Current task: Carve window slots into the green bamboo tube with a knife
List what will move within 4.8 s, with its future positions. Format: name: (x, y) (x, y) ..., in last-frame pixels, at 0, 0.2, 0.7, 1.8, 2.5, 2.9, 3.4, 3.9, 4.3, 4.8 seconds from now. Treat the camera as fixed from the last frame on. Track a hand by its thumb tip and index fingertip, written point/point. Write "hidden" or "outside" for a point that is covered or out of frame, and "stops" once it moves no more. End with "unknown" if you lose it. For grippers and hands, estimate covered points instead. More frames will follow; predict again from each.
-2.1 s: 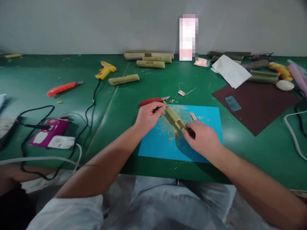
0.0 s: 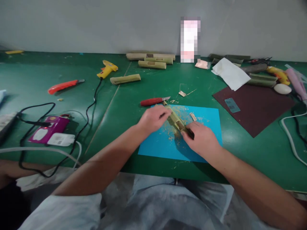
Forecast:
small dark piece of sandpaper: (163, 115) (167, 124) (166, 122) (168, 122) (164, 117) (173, 131) (162, 114) (174, 133) (167, 122) (170, 96)
left hand: (171, 115)/(173, 116) (173, 118)/(174, 120) (172, 118)/(175, 118) (175, 120)/(177, 119) (173, 119)/(175, 119) (177, 124)/(179, 124) (171, 114)/(173, 114) (176, 124)/(178, 124) (173, 120)/(175, 121) (180, 92)/(179, 97)

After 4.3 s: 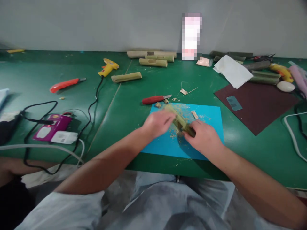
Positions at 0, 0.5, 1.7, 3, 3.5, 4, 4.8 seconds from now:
small dark piece of sandpaper: (167, 120) (171, 93) (159, 110) (173, 123) (176, 126) (163, 109) (168, 121)
left hand: (174, 118)/(176, 119) (181, 90)/(180, 94) (167, 107)/(168, 105) (175, 118)/(178, 118) (175, 118)/(177, 120) (170, 109)/(172, 110) (173, 119)/(177, 118)

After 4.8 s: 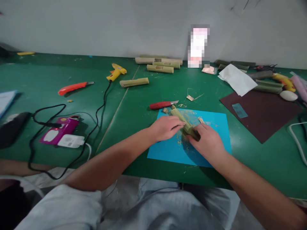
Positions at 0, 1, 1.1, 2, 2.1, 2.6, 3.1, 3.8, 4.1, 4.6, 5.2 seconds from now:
small dark piece of sandpaper: (176, 127) (173, 118) (169, 114) (169, 112) (177, 129) (169, 113) (167, 112) (171, 121) (170, 120) (166, 113) (168, 113)
left hand: (181, 125)/(184, 124) (181, 119)/(182, 119) (178, 115)/(180, 114) (180, 116)/(180, 118) (182, 121)/(183, 123) (177, 113)/(178, 114) (175, 113)/(176, 114) (178, 116)/(178, 118) (177, 116)/(177, 118) (176, 114)/(177, 112) (175, 112)/(177, 111)

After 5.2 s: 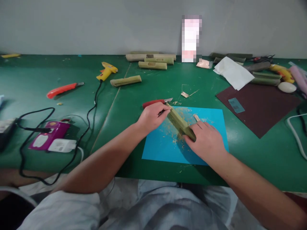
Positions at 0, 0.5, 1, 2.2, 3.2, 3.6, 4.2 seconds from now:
small dark piece of sandpaper: (162, 112) (176, 132) (164, 116) (169, 120) (162, 111) (165, 117) (170, 127)
left hand: (169, 111)/(171, 109) (180, 124)/(182, 124) (176, 118)/(177, 118) (176, 118)/(178, 117) (173, 115)/(173, 115) (170, 112)/(172, 111) (174, 119)/(176, 119)

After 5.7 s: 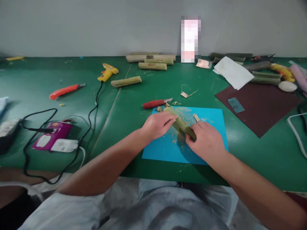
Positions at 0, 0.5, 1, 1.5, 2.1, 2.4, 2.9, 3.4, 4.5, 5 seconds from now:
small dark piece of sandpaper: (167, 122) (162, 115) (164, 115) (163, 113) (169, 123) (169, 124) (162, 113) (169, 121) (165, 115) (170, 123)
left hand: (173, 118)/(177, 116) (169, 112)/(172, 111) (172, 115)/(174, 114) (173, 115)/(175, 114) (174, 117)/(177, 116) (173, 117)/(176, 116) (169, 110)/(171, 109) (173, 115)/(176, 114) (173, 114)/(175, 114) (174, 117)/(177, 116)

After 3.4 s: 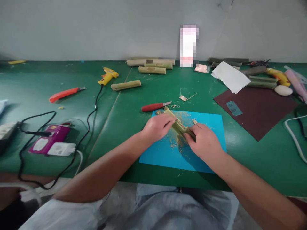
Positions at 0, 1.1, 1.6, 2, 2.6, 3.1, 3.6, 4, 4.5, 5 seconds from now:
small dark piece of sandpaper: (167, 124) (163, 118) (168, 126) (160, 115) (163, 118) (162, 117) (165, 119) (166, 124) (167, 127) (167, 127)

